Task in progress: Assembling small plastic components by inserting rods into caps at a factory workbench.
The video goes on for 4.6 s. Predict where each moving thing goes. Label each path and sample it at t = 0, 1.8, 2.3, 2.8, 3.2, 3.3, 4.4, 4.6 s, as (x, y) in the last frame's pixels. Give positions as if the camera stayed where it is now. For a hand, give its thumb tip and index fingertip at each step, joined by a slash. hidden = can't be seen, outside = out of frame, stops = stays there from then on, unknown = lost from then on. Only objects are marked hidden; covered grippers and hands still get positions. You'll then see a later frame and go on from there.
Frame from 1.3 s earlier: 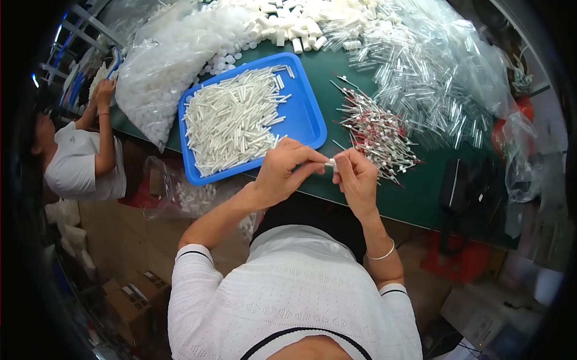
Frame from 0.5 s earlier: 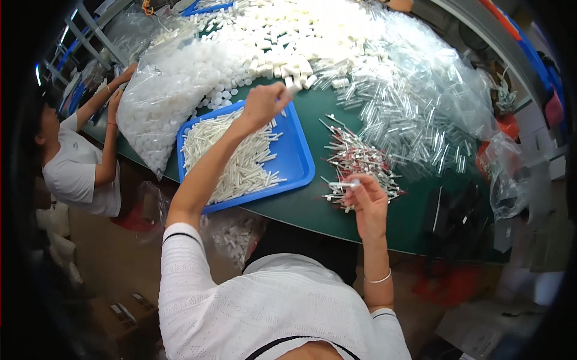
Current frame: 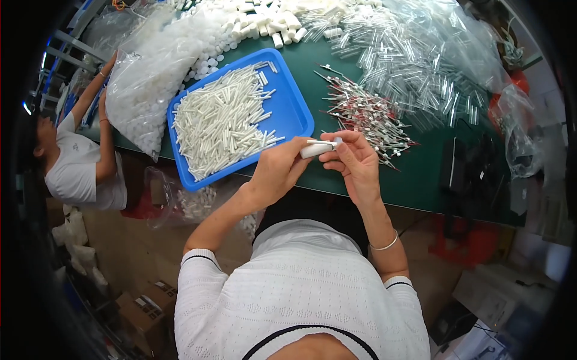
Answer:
round translucent cap: (337, 142) hidden (335, 178) (330, 181) (322, 187) (325, 188) hidden hidden
white foam cylinder: (315, 150) (342, 157) (325, 177) (316, 182) (314, 188) (317, 189) hidden hidden
clear plastic tube: hidden (323, 156) (322, 177) (314, 182) (313, 188) (316, 189) hidden hidden
metal rod with red wires: hidden hidden hidden hidden hidden hidden (348, 120) (339, 143)
left hand: (309, 155)/(313, 143) (327, 162)/(338, 151) (327, 181)/(330, 184) (322, 183)/(318, 181) (319, 196)/(316, 184) (321, 195)/(316, 186) (294, 183)/(298, 175) (324, 152)/(326, 143)
right hand: (342, 143)/(336, 136) (350, 162)/(349, 151) (335, 187)/(334, 173) (334, 185)/(329, 173) (326, 190)/(321, 183) (328, 190)/(323, 183) (357, 115)/(360, 114) (357, 137)/(360, 134)

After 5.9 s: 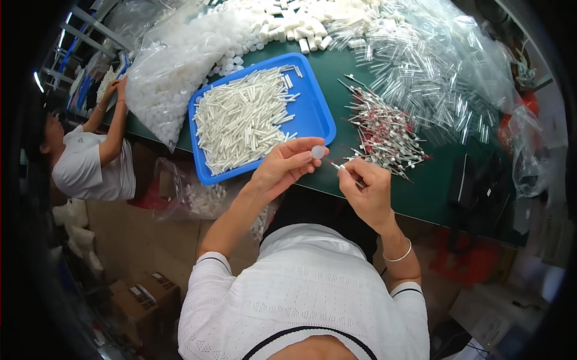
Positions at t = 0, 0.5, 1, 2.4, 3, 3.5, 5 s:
metal rod with red wires: (342, 168) (338, 177) (335, 177) (338, 180) (336, 181) (330, 179) (347, 153)
round translucent cap: (317, 152) (318, 163) (317, 166) (311, 164) (314, 169) (322, 177) (361, 153)
left hand: (308, 155)/(319, 140) (312, 167)/(320, 152) (312, 173)/(317, 156) (300, 157)/(309, 157) (307, 168)/(316, 157) (321, 182)/(324, 170) (321, 162)/(325, 154)
right hand: (343, 172)/(347, 174) (341, 181)/(347, 185) (338, 181)/(345, 185) (340, 184)/(345, 188) (338, 183)/(343, 188) (328, 181)/(328, 179) (362, 158)/(361, 144)

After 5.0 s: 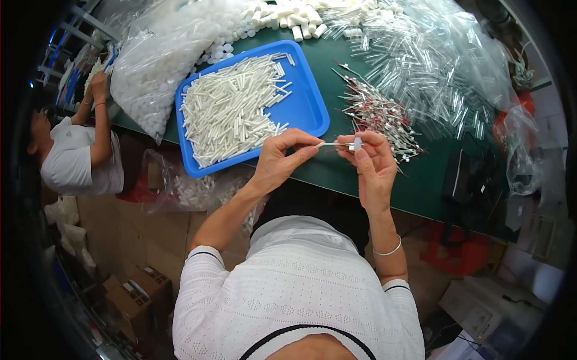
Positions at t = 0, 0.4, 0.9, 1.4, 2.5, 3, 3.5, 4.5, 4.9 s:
metal rod with red wires: (343, 144) (328, 153) (350, 144) (347, 131) hidden hidden hidden hidden hidden
round translucent cap: (357, 144) (332, 153) (358, 145) (354, 130) hidden hidden hidden (337, 184) (335, 186)
thin white sleeve: (319, 145) (322, 153) (335, 143) (333, 127) hidden hidden hidden hidden hidden
white foam cylinder: hidden hidden hidden (331, 135) (366, 142) (355, 137) (357, 146) (323, 182) (326, 185)
clear plastic tube: hidden hidden hidden hidden hidden hidden (335, 142) (321, 182) (326, 185)
left hand: (314, 152)/(318, 144) (317, 157)/(321, 152) (265, 23)/(276, 13) (320, 139)/(324, 130) (358, 56)/(351, 52) (354, 58)/(347, 52) (341, 151)/(353, 140) (330, 191)/(326, 182) (328, 194)/(325, 183)
right hand: (358, 149)/(357, 134) (333, 157)/(333, 157) (354, 152)/(355, 135) (361, 132)/(350, 123) (368, 150)/(374, 138) (360, 147)/(365, 134) (362, 155)/(363, 142) (340, 186)/(339, 179) (338, 188)/(336, 180)

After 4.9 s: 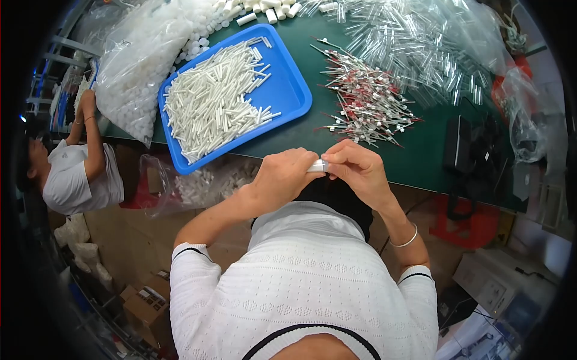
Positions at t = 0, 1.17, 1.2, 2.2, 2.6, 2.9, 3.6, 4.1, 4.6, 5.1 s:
round translucent cap: (325, 166) (310, 183) (304, 186) hidden hidden hidden hidden hidden hidden hidden
white foam cylinder: (316, 166) (299, 191) (292, 193) hidden hidden hidden hidden hidden hidden hidden
clear plastic tube: (315, 166) (299, 191) (292, 193) hidden hidden hidden hidden hidden hidden hidden
metal rod with red wires: hidden hidden hidden (387, 102) (354, 110) (319, 124) (329, 152) (318, 148) (323, 146) (327, 143)
round translucent cap: hidden hidden hidden hidden hidden (300, 114) (306, 137) (311, 146) (313, 154) (337, 133)
left hand: (319, 175)/(314, 163) (302, 178)/(309, 198) (294, 180)/(303, 194) (207, 38)/(202, 38) (214, 43)/(205, 42) (289, 102)/(300, 99) (296, 138)/(307, 125) (304, 149)/(310, 136) (312, 164)/(314, 146) (267, 82)/(264, 78)
right hand: (329, 167)/(324, 159) (326, 170)/(326, 163) (333, 161)/(332, 154) (388, 104)/(382, 92) (354, 112)/(348, 116) (324, 128)/(316, 134) (334, 156)/(342, 161) (321, 155)/(326, 156) (316, 156)/(308, 151) (346, 129)/(333, 123)

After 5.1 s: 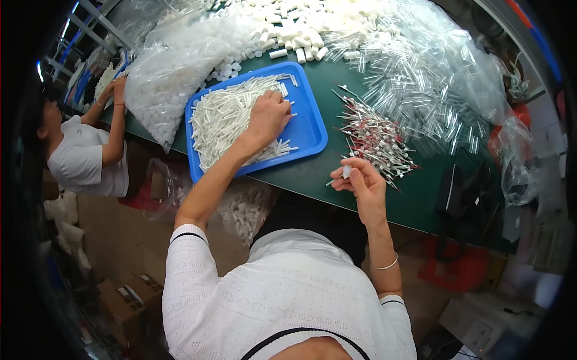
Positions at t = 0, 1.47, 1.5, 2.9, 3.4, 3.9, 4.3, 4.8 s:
metal rod with red wires: (336, 179) (340, 156) (340, 157) hidden hidden hidden hidden hidden
round translucent cap: (346, 171) (347, 156) (346, 157) hidden hidden hidden hidden (332, 198)
white foam cylinder: (279, 54) (279, 54) (275, 54) (361, 148) (384, 151) (353, 175) (336, 187) (327, 198)
clear plastic tube: hidden hidden hidden hidden hidden (331, 171) (323, 185) (326, 198)
left hand: (289, 117)/(287, 113) (275, 54)/(274, 51) (275, 55)/(274, 50) (359, 84)/(353, 87) (337, 92)/(334, 84) (330, 174)/(340, 172) (325, 195)/(332, 183) (326, 194)/(321, 197)
right hand: (354, 169)/(343, 162) (350, 164)/(350, 144) (349, 165)/(349, 145) (359, 160)/(365, 149) (379, 161)/(384, 149) (356, 183)/(355, 169) (339, 197)/(343, 176) (336, 200)/(332, 196)

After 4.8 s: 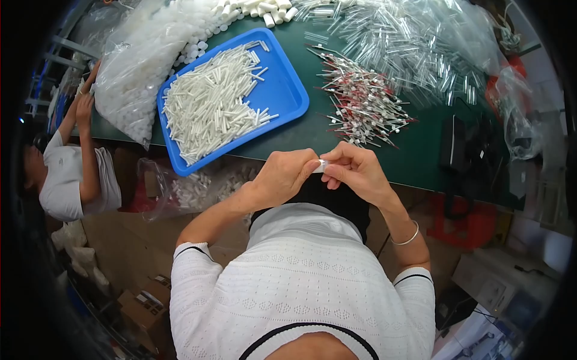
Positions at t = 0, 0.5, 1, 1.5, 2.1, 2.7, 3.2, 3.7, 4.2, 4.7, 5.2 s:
white foam cylinder: (317, 166) (313, 169) (316, 182) hidden hidden hidden hidden hidden hidden hidden hidden
clear plastic tube: (316, 166) (312, 169) (316, 182) hidden hidden hidden hidden hidden hidden hidden hidden
metal rod with red wires: hidden hidden hidden hidden (380, 82) (322, 123) (320, 143) (316, 144) (316, 152) (326, 133) (337, 112)
round translucent cap: hidden hidden hidden hidden hidden (281, 114) (298, 132) (302, 140) (310, 149) (322, 149) (354, 108)
thin white sleeve: hidden hidden hidden hidden hidden hidden hidden hidden hidden (264, 71) (308, 116)
left hand: (315, 162)/(312, 166) (317, 178)/(314, 163) (309, 170)/(323, 191) (236, 188)/(237, 184) (198, 49)/(200, 43) (284, 116)/(290, 107) (291, 133)/(301, 119) (297, 142)/(304, 129) (308, 155)/(312, 142) (268, 83)/(266, 79) (304, 121)/(308, 113)
right hand: (327, 167)/(323, 163) (325, 172)/(321, 160) (323, 176)/(307, 170) (336, 124)/(339, 121) (385, 86)/(382, 77) (324, 128)/(312, 133) (324, 148)/(326, 151) (321, 150)/(325, 154) (314, 153)/(310, 153) (322, 148)/(312, 142) (364, 108)/(349, 98)

